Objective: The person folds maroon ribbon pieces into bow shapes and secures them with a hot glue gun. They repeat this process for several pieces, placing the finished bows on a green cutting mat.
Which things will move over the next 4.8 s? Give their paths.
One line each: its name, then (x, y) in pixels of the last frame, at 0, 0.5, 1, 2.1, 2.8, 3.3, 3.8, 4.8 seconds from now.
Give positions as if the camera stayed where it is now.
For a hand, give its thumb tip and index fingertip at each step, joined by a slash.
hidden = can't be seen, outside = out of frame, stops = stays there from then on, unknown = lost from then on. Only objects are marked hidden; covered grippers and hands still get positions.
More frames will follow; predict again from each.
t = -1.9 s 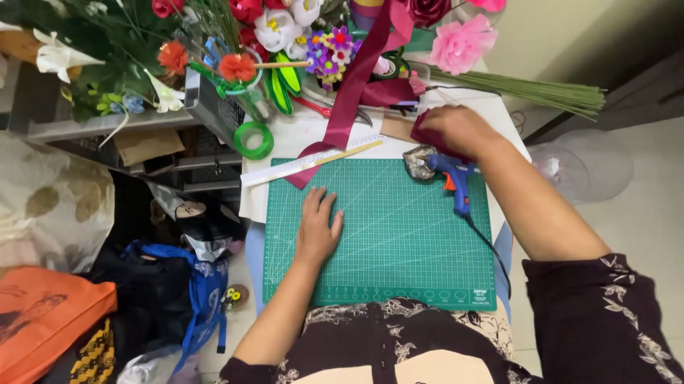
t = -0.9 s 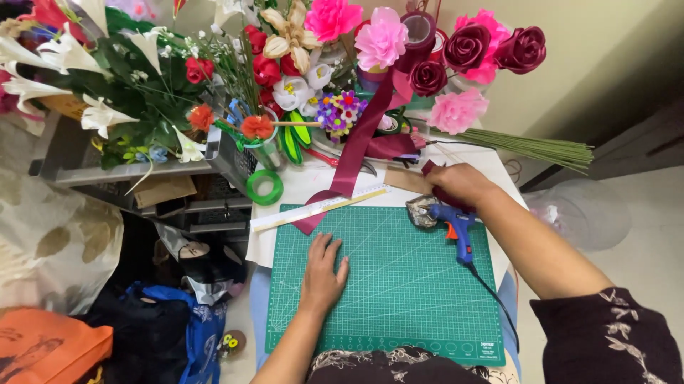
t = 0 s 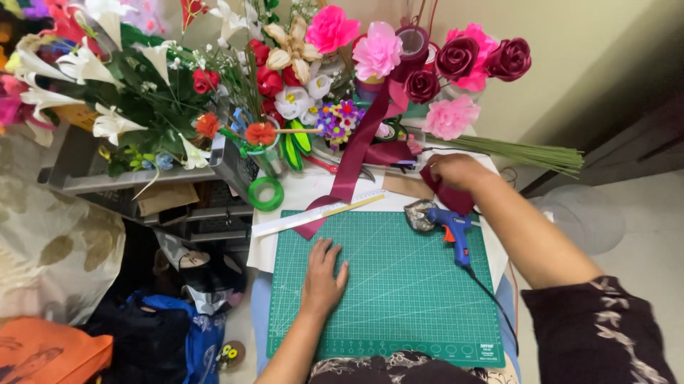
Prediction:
stack of maroon ribbon pieces: (447, 190) (445, 194) (445, 193) (358, 258) (359, 277) stops
green cutting mat: (385, 286) (385, 286) (385, 286) (385, 286) (386, 286) (388, 301) (386, 304) (382, 305)
left hand: (346, 263)/(339, 247) (344, 263)/(339, 247) (345, 264)/(339, 248) (306, 253)/(310, 240) (270, 332)/(276, 326) (264, 351)/(271, 345) (245, 348)/(252, 347) (257, 283)/(270, 289)
right hand: (444, 175)/(439, 181) (435, 181)/(428, 182) (435, 179)/(425, 182) (373, 248)/(380, 229) (492, 339)/(504, 336) (505, 347)/(511, 342) (524, 349)/(507, 350) (496, 340)/(500, 337)

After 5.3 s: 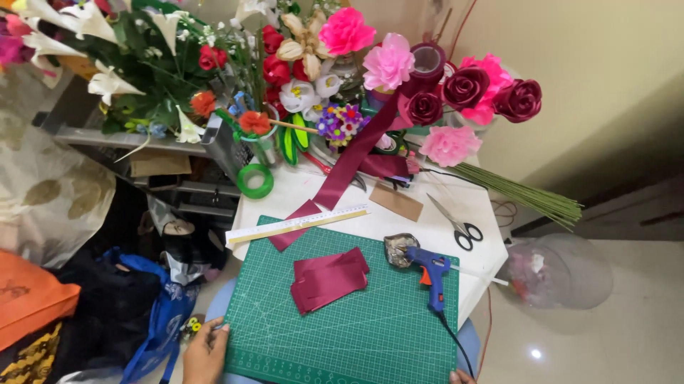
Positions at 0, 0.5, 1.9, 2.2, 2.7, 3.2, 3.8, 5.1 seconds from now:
stack of maroon ribbon pieces: (329, 279) (329, 279) (329, 279) (329, 279) (329, 293) (327, 293) (304, 333) (304, 333)
single maroon ribbon piece: hidden hidden hidden hidden hidden hidden (351, 300) (320, 305)
blue hot glue gun: (433, 268) (433, 268) (433, 268) (433, 268) (433, 268) (433, 268) (433, 268) (429, 283)
green cutting mat: (344, 309) (354, 314) (353, 334) (349, 338) (337, 344) stops
white and yellow ruler: (297, 225) (297, 225) (309, 236) (324, 224) (317, 231) stops
angled maroon ribbon offcut: (294, 227) (294, 227) (302, 231) (311, 218) (294, 238) stops
left hand: (225, 329)/(224, 322) (229, 322)/(235, 315) (291, 244)/(296, 233) (300, 228)/(305, 219) (319, 312)/(320, 299) (316, 303)/(314, 287) (322, 298)/(331, 285) (331, 300)/(328, 301)

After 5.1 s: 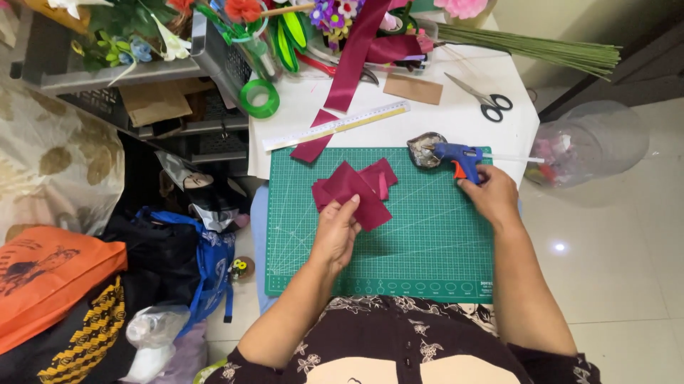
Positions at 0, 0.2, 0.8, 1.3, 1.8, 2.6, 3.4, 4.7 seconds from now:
single maroon ribbon piece: (356, 196) (352, 193) (360, 195) (364, 196) (358, 196) (359, 186) (357, 189) (371, 197)
blue hot glue gun: (464, 159) (465, 159) (465, 159) (465, 159) (465, 159) (465, 159) (465, 159) (453, 235)
left hand: (367, 188)/(363, 191) (360, 191)/(357, 193) (365, 198)/(372, 204) (385, 211)/(379, 204) (374, 206)/(367, 196) (381, 207)/(367, 194) (364, 206)/(350, 193) (373, 220)/(354, 183)
right hand: (461, 185)/(475, 171) (475, 182)/(495, 165) (393, 213)/(390, 211) (389, 210)/(396, 212) (386, 220)/(390, 206) (380, 213)/(384, 213) (479, 188)/(494, 178) (444, 256)/(438, 246)

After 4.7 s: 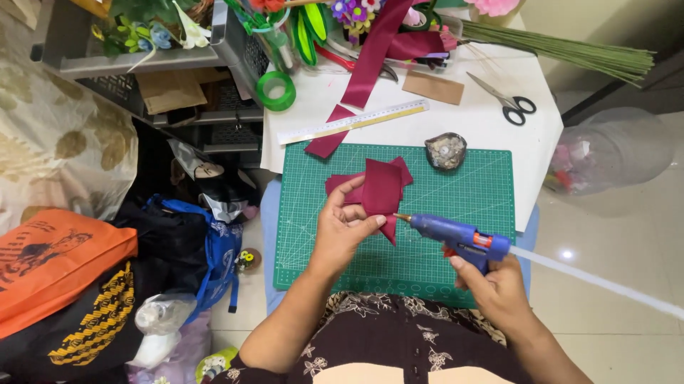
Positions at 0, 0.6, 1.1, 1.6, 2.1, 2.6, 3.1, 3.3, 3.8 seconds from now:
single maroon ribbon piece: (382, 194) (384, 197) (385, 200) (381, 200) (374, 193) (373, 192) (392, 199) stops
blue hot glue gun: (465, 238) (466, 239) (464, 245) (469, 234) (476, 160) (476, 162) stops
left hand: (383, 218)/(365, 180) (385, 223)/(369, 182) (388, 226)/(369, 184) (384, 224)/(366, 184) (378, 216)/(359, 180) (378, 215)/(356, 177) (395, 225)/(374, 183) (397, 227)/(379, 187) (394, 220)/(387, 197)
right hand: (454, 259)/(447, 248) (456, 260)/(452, 252) (454, 267)/(453, 254) (458, 254)/(454, 241) (472, 166)/(463, 183) (471, 180)/(484, 177) (399, 227)/(403, 220) (400, 224)/(404, 224) (398, 224)/(402, 227)

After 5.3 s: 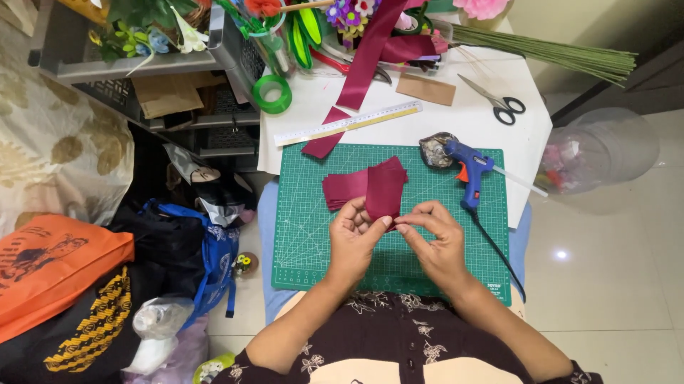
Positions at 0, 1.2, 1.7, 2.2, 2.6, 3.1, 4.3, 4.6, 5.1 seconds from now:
single maroon ribbon piece: (385, 194) (392, 199) (394, 202) (392, 202) (397, 202) (396, 204) (405, 220) (407, 219) (405, 213)
left hand: (390, 218)/(376, 197) (395, 227)/(384, 198) (394, 228)/(384, 198) (394, 230)/(379, 196) (398, 233)/(384, 197) (394, 234)/(385, 204) (406, 247)/(395, 206) (410, 253)/(391, 192) (401, 245)/(367, 182)
right hand: (400, 225)/(396, 220) (394, 230)/(402, 227) (393, 229)/(399, 232) (397, 229)/(398, 228) (397, 227)/(401, 229) (430, 208)/(428, 203) (409, 213)/(414, 192) (412, 212)/(417, 190) (404, 243)/(411, 193)

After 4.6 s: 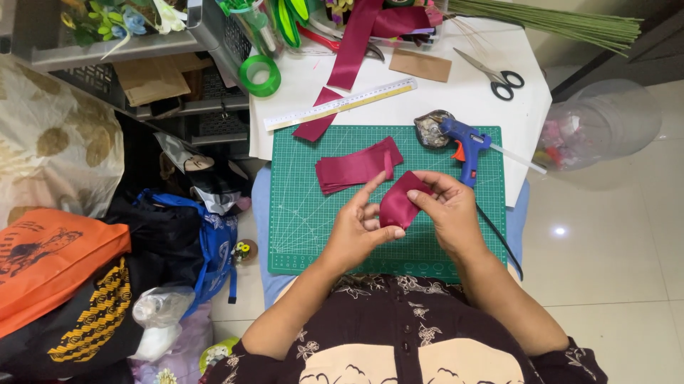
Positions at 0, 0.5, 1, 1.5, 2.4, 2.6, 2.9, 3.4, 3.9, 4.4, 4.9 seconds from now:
single maroon ribbon piece: (402, 201) (400, 194) (403, 195) (391, 193) (388, 192) (394, 200) (388, 214) (384, 216) (385, 214) (388, 212) (390, 218)
left hand: (406, 235)/(385, 173) (396, 227)/(360, 163) (399, 229)/(365, 167) (376, 201)/(365, 171) (372, 200)/(371, 183) (380, 204)/(382, 187) (376, 206)/(383, 190) (376, 204)/(382, 187) (386, 209)/(377, 182) stops
right hand: (407, 193)/(412, 170) (400, 224)/(406, 173) (401, 224)/(409, 174) (399, 216)/(413, 169) (448, 178)/(446, 166) (397, 197)/(397, 173) (403, 199)/(393, 197) (404, 209)/(392, 211) (412, 217)/(401, 195) (399, 213)/(397, 186) (401, 215)/(397, 187)

